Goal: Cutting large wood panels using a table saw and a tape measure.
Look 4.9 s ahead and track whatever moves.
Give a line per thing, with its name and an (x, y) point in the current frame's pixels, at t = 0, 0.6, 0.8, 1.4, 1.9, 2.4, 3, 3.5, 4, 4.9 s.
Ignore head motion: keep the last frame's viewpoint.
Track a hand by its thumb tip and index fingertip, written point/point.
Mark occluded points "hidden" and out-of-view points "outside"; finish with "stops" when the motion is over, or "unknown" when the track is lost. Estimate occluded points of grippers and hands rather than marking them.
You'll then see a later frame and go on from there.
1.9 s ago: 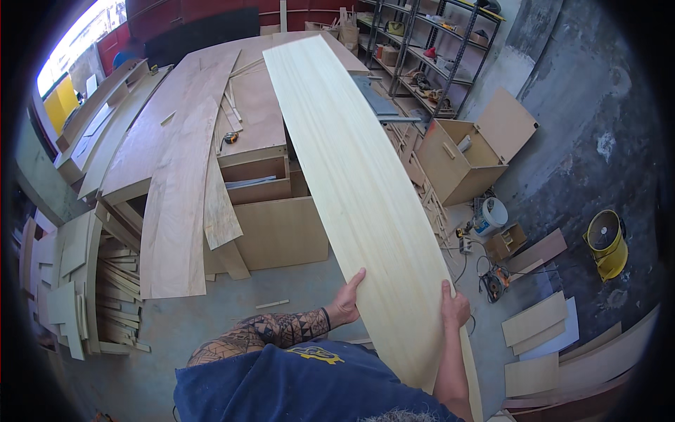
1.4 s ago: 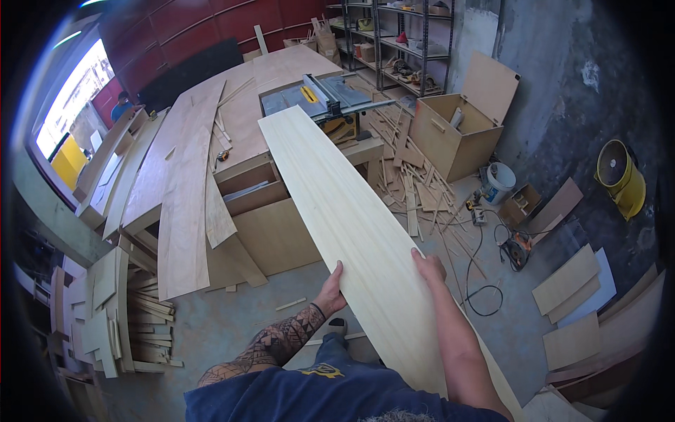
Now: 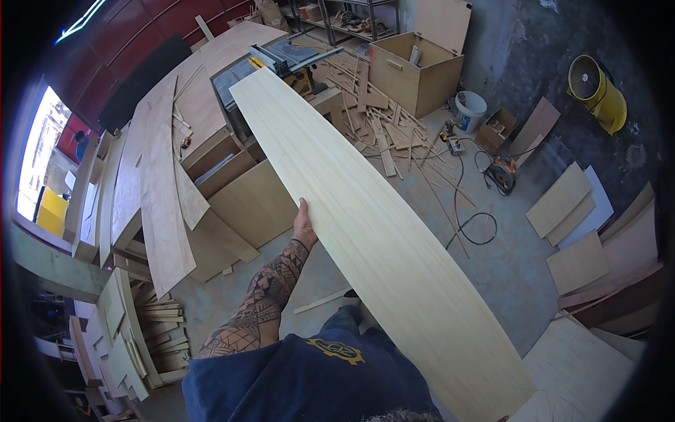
long pale plywood panel: (356, 216) (356, 210) (358, 207) (356, 204) (356, 200) (351, 195) (347, 188) (341, 176) (330, 172) (330, 164)
left hand: (305, 198)/(322, 198) (309, 195)/(298, 189) (310, 194)/(300, 189) (306, 191)/(295, 185) (305, 186)/(295, 180) (302, 182)/(292, 177) (298, 175)/(289, 171) (291, 167)/(283, 163) (280, 156)/(273, 151) (296, 169)/(281, 167)
right hand: (507, 418)/outside (522, 403)/(518, 414) (521, 402)/(520, 413) (498, 407)/(511, 413) (504, 408)/(514, 414) (502, 406)/(510, 413) (508, 398)/(512, 405) (516, 390)/(517, 397) (500, 391)/(497, 399) (497, 362)/(484, 374)

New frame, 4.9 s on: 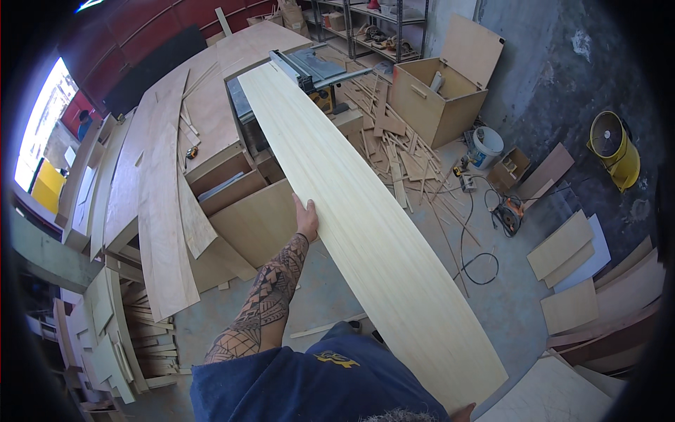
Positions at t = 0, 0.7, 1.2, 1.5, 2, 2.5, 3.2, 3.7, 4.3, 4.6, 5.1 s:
long pale plywood panel: (350, 206) (336, 185) (321, 159) (314, 149) (303, 138) (310, 142) (295, 124) (291, 111) (285, 111) (284, 108) (275, 93)
right hand: (482, 406)/(468, 412) (460, 393)/(442, 399) (448, 370)/(435, 374) (447, 355)/(436, 356) (434, 331)/(423, 333) (419, 326)/(423, 332) (390, 286)/(396, 298) (370, 252)/(376, 269) (360, 245)/(361, 261) (349, 235)/(350, 254) (322, 193)/(322, 208)

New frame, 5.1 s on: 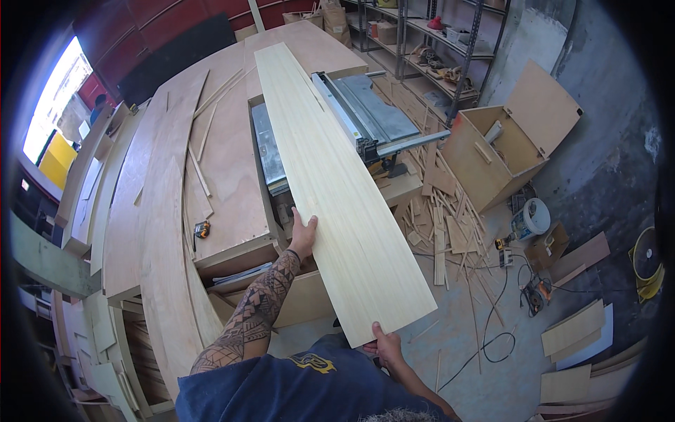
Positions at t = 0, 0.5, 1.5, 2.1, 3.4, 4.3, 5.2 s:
long pale plywood panel: (322, 158) (311, 138) (313, 123) (302, 106) (292, 93) (287, 85) (280, 81)
left hand: (316, 217)/(295, 209) (306, 186)/(285, 180) (316, 238)/(291, 244) (309, 197)/(276, 204) (311, 150)/(305, 140) (299, 125)/(294, 119) (293, 129)/(281, 122)
right hand: (376, 322)/(370, 331) (362, 283)/(356, 294) (380, 242)/(368, 259) (366, 194)/(356, 210) (341, 210)/(340, 215) (444, 196)/(441, 204) (308, 85)/(310, 84)

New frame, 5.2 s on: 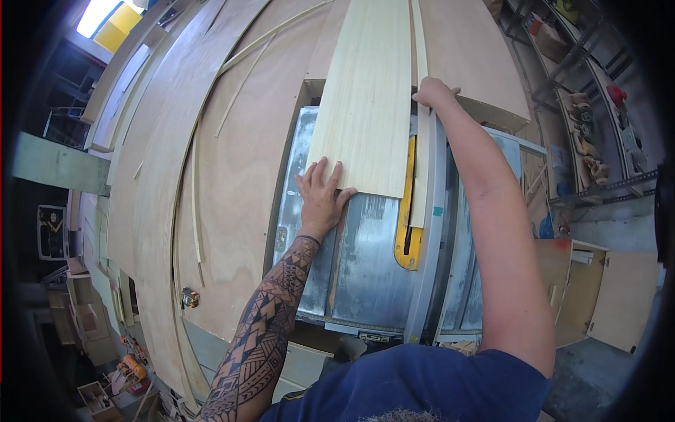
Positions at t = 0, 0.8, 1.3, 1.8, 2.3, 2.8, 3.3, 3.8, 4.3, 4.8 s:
long pale plywood panel: (369, 74) (338, 71) (367, 72) (332, 53) (319, 120) (314, 312) (318, 370) (349, 372) outside outside
long thin pale wood strip: (423, 74) (391, 83) (294, 165) (213, 185) (218, 193) (218, 224) stops
left hand: (351, 191)/(338, 164) (327, 188)/(304, 163) (264, 333)/(261, 331) (232, 353)/(227, 350) (221, 347)/(208, 340) (276, 360)/(264, 335) (302, 384)/(303, 374) (300, 406)/(306, 396) (303, 392)/(307, 380) outside
right hand: (420, 97)/(424, 91) (374, 100)/(395, 97) (329, 184)/(325, 186) (345, 156)/(336, 164) (308, 245)/(320, 241) (321, 395)/(319, 384) outside/(321, 419) outside outside outside

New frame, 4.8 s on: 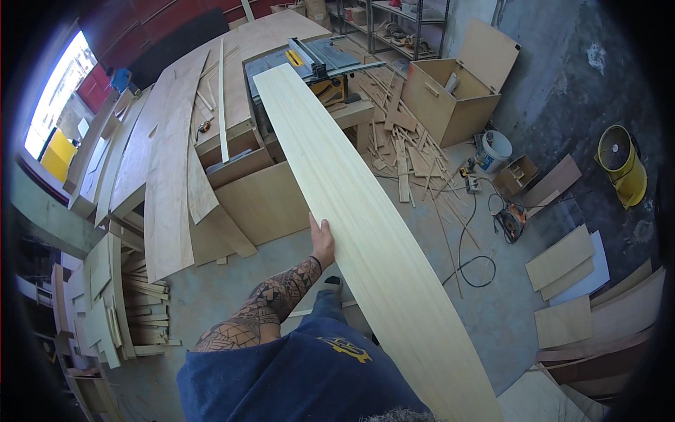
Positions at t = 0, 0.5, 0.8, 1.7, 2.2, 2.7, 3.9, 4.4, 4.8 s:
long pale plywood panel: (369, 237) (373, 243) (382, 238) (383, 233) (380, 229) (379, 230) (381, 223) (369, 216) (368, 217)
left hand: (325, 220)/(315, 211) (330, 228)/(319, 218) (342, 219)/(329, 209) (341, 213)/(325, 206) (339, 213)/(323, 205) (337, 212)/(321, 203) (321, 205)/(304, 199) (331, 198)/(314, 192) (330, 201)/(314, 194)

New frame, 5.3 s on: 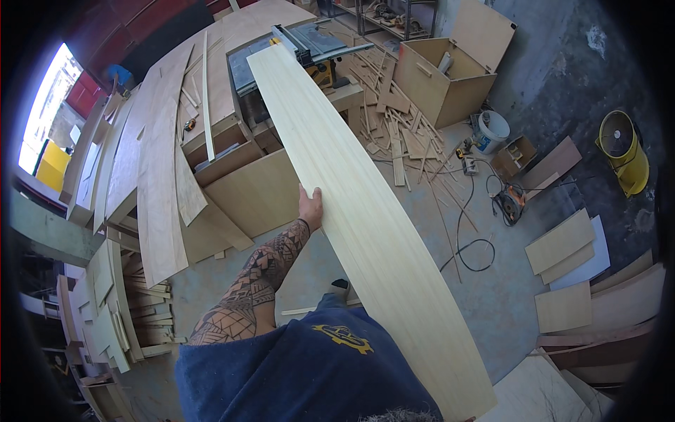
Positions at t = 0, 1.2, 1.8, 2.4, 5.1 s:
long pale plywood panel: (362, 209) (359, 202) (365, 214) (359, 210) (353, 198)
left hand: (320, 189)/(303, 184) (316, 182)/(301, 178) (316, 178)/(300, 173) (314, 174)/(298, 171) (305, 155)/(292, 154)
right hand: outside (489, 409)/(480, 416) outside unknown

